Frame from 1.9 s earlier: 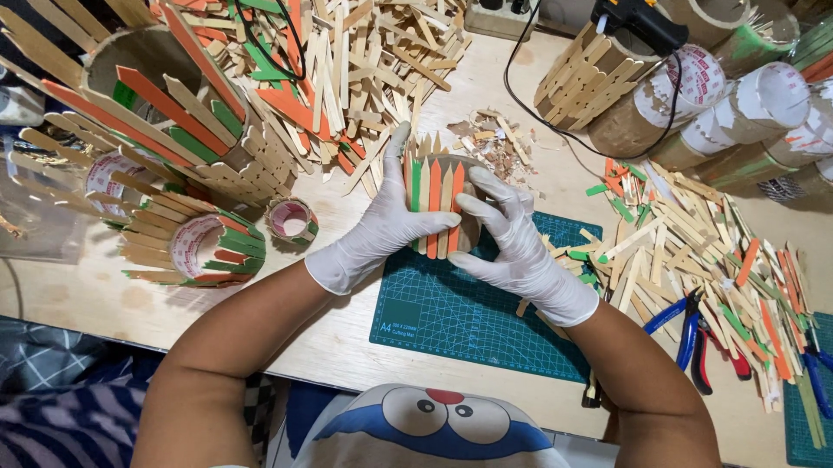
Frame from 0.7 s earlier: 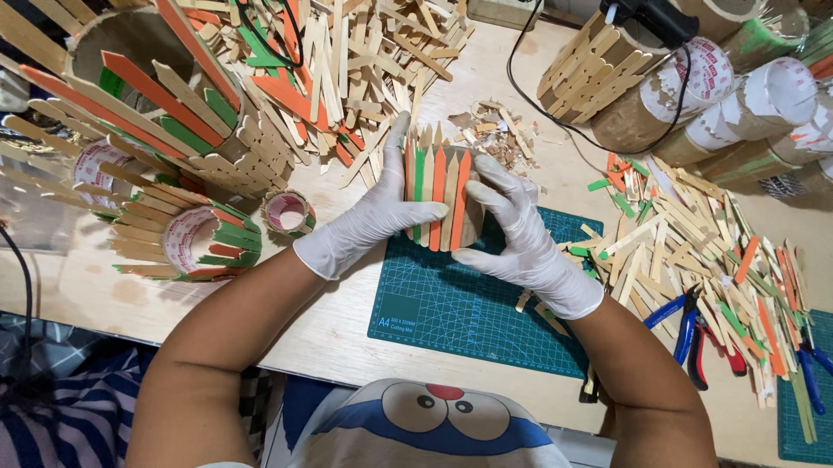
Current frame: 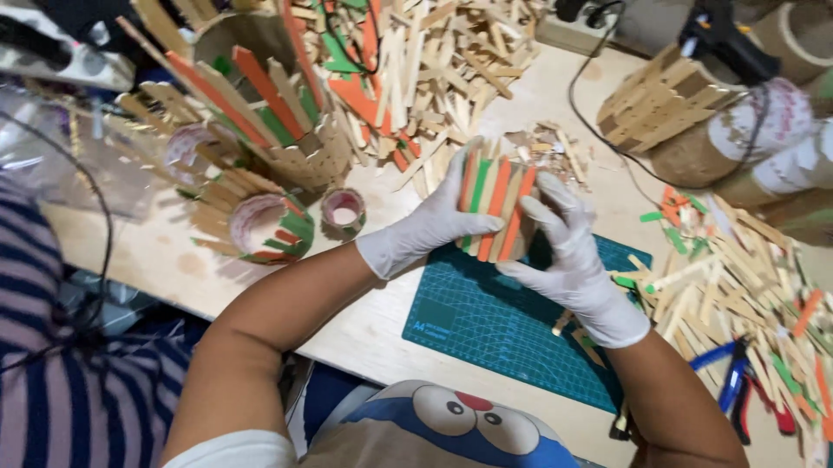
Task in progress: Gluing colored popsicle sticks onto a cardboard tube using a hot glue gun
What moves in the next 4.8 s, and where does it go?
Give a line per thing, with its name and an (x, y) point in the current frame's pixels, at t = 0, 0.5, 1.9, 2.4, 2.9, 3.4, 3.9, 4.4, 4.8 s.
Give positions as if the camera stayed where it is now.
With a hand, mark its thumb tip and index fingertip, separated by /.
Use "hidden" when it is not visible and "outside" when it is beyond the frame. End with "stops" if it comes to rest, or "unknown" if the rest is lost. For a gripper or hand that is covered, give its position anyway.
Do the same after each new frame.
black hot glue gun: (724, 42) (724, 42) (724, 42) (724, 42) (724, 42) (724, 42) (726, 37) (728, 36) (671, 170)
right hand: (495, 270)/(520, 197) (498, 268)/(526, 196) (500, 269)/(524, 200) (497, 269)/(522, 199) (499, 274)/(526, 200) (619, 177)/(621, 132) (738, 78)/(740, 3) (739, 69)/outside (674, 218)/(710, 122)

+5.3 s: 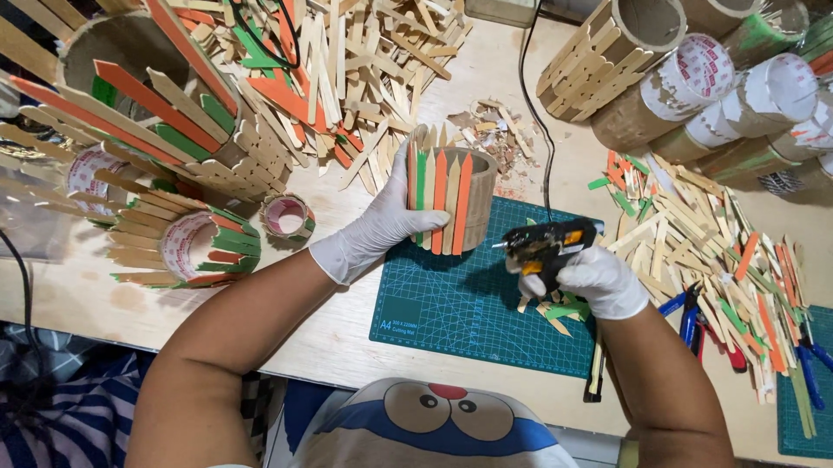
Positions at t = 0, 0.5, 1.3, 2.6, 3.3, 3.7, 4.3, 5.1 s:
black hot glue gun: (549, 244) (539, 233) (536, 234) (544, 231) (557, 224) (540, 235) stops
right hand: (561, 276)/(524, 239) (537, 264)/(518, 227) (525, 267)/(512, 226) (525, 257)/(526, 216) (544, 254)/(534, 212) (530, 261)/(520, 238) (522, 262)/(513, 231) (517, 258)/(514, 241)

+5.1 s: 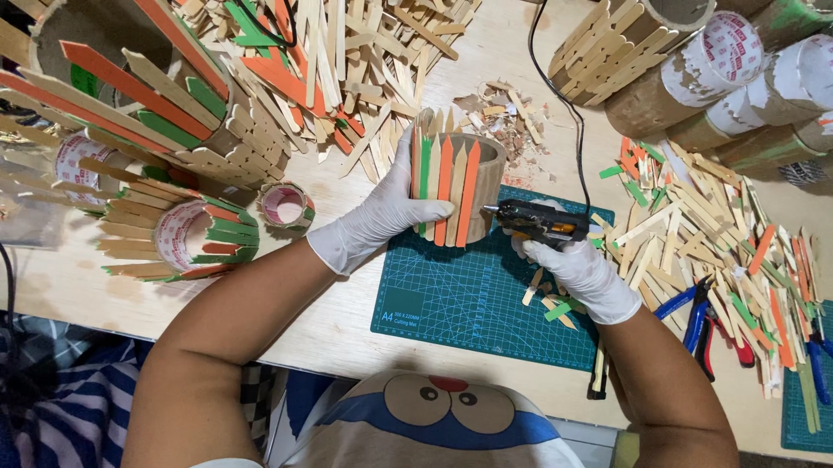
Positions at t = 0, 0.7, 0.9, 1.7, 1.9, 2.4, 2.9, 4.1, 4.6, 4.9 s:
black hot glue gun: (540, 222) (556, 209) (557, 209) (545, 221) (548, 220) (553, 209) (552, 212) (542, 227) (542, 220) (541, 219)
right hand: (521, 247)/(519, 229) (534, 230)/(530, 226) (535, 227)/(531, 222) (536, 252)/(526, 219) (529, 244)/(525, 219) (531, 228)/(532, 219) (533, 237)/(534, 216) (539, 254)/(533, 231) (529, 248)/(533, 220) (527, 247)/(531, 218)

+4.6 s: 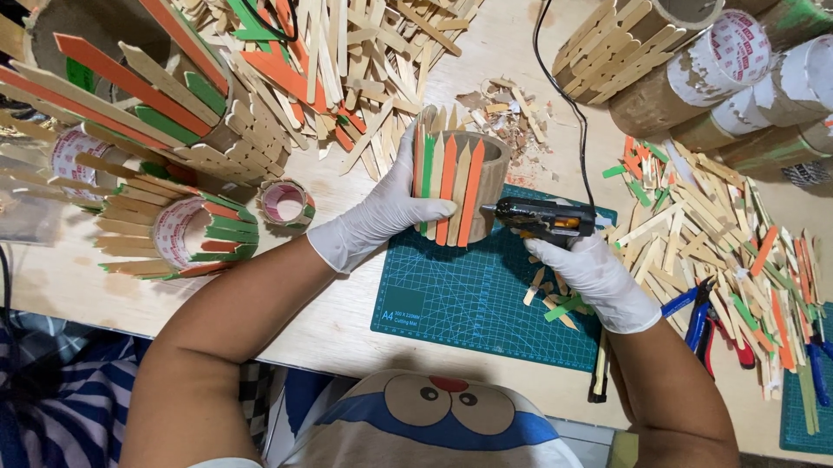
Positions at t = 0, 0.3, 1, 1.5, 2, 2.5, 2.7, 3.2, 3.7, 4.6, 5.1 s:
black hot glue gun: (544, 220) (543, 219) (542, 218) (543, 217) (540, 215) (544, 214) (545, 212) (543, 216) (543, 215) (540, 219) (537, 241)
right hand: (531, 247)/(535, 219) (529, 246)/(533, 217) (525, 242)/(531, 213) (529, 236)/(531, 210) (530, 239)/(533, 212) (532, 241)/(531, 215) (532, 240)/(531, 213) (517, 234)/(525, 212) (516, 230)/(526, 212) (516, 232)/(528, 207) (561, 266)/(551, 206)

